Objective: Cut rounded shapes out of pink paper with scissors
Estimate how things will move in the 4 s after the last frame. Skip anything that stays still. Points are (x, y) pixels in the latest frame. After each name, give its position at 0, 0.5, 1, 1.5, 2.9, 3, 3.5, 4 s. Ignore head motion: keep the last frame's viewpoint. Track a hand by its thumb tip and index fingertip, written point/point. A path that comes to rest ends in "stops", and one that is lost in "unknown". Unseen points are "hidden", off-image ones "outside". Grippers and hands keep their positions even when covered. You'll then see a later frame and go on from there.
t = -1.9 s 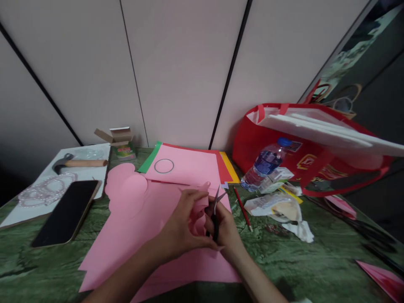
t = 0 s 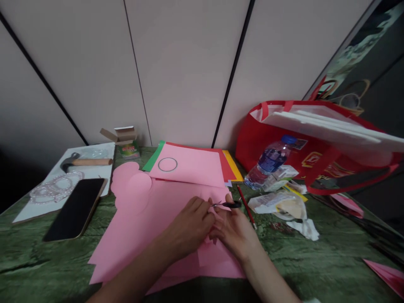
black-handled scissors: (227, 205) (230, 203) (212, 209) (213, 208) (206, 212) (205, 213) (208, 213) (247, 191)
pink paper scraps: (207, 236) (202, 240) (174, 204) (176, 200) (171, 203) (175, 206) (196, 212) (238, 185)
left hand: (212, 228)/(212, 226) (214, 231)/(218, 234) (185, 186)/(184, 185) (185, 198)/(185, 198) (180, 177)/(181, 198) (174, 175)/(182, 194) (189, 188)/(191, 175) (189, 270)/(198, 208)
right hand: (223, 192)/(214, 202) (224, 191)/(213, 202) (219, 194)/(206, 202) (219, 193)/(210, 200) (210, 197)/(199, 204) (208, 199)/(199, 205) (196, 213)/(201, 204) (239, 189)/(246, 181)

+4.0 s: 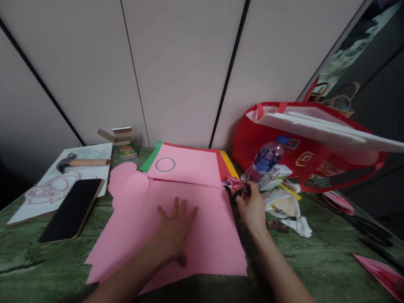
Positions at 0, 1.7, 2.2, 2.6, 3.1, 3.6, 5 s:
black-handled scissors: (243, 190) hidden (254, 196) (252, 198) (249, 200) (204, 216) (204, 222)
large pink paper sheet: (193, 227) (215, 186) (204, 196) (193, 186) (187, 184) (125, 175) (167, 185)
left hand: (186, 268)/(195, 207) (179, 238)/(202, 224) (208, 233)/(214, 226) (235, 270)/(234, 256) (204, 211)/(204, 200) (173, 179)/(169, 175) (183, 190)/(183, 191)
right hand: (235, 188)/(242, 181) (226, 188)/(218, 187) (240, 186)/(226, 184) unknown

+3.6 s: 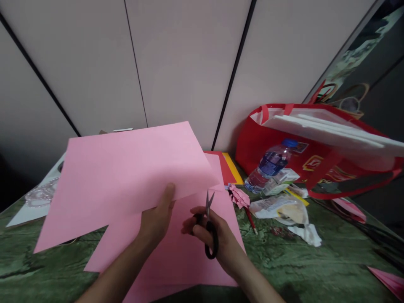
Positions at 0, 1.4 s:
large pink paper sheet: (126, 178) (169, 189)
left hand: (175, 183)/(171, 179) (186, 195)/(185, 196)
right hand: (196, 225)/(195, 212) (190, 239)/(195, 220)

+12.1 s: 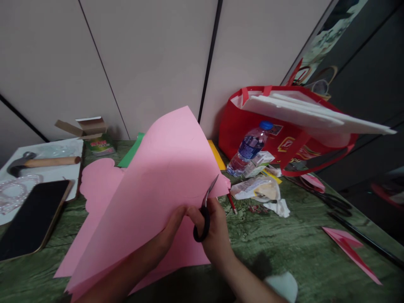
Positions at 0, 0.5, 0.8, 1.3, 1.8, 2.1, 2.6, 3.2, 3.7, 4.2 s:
large pink paper sheet: (157, 192) (156, 194) (156, 194) (156, 190) (156, 190) (156, 190) (157, 190) (157, 189) (157, 184) (157, 183)
left hand: (185, 206)/(192, 230) (188, 205)/(196, 234) (186, 205)/(198, 232) (187, 204)/(199, 236) (187, 203)/(201, 237) (185, 203)/(195, 231) (181, 209)/(188, 221) (179, 206)/(179, 217) (181, 203)/(183, 219) (176, 200)/(172, 218)
right hand: (187, 204)/(191, 196) (188, 203)/(190, 201) (188, 204)/(191, 200) (189, 205)/(191, 207) (189, 205)/(191, 207) (189, 204)/(191, 203) (190, 203)/(192, 199) (191, 202)/(193, 204) (189, 204)/(191, 209) (189, 204)/(192, 210)

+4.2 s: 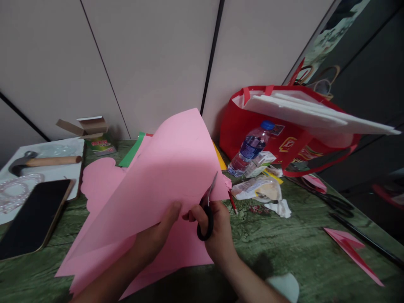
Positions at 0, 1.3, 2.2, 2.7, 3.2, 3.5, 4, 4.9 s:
black-handled scissors: (207, 208) (198, 216) (202, 211) stops
large pink paper sheet: (158, 183) (153, 186) (148, 184) (149, 185) (150, 183) (150, 182) (151, 179) (152, 174)
left hand: (177, 199)/(173, 218) (178, 197)/(176, 219) (177, 199)/(178, 206) (177, 200)/(173, 207) (176, 199)/(172, 206) (177, 199)/(173, 203) unknown
right hand: (190, 204)/(193, 210) (180, 213)/(186, 216) (180, 212)/(200, 201) (181, 211)/(198, 199) (183, 212)/(195, 204) (184, 210)/(194, 205) (183, 209)/(196, 200) (185, 208)/(197, 204)

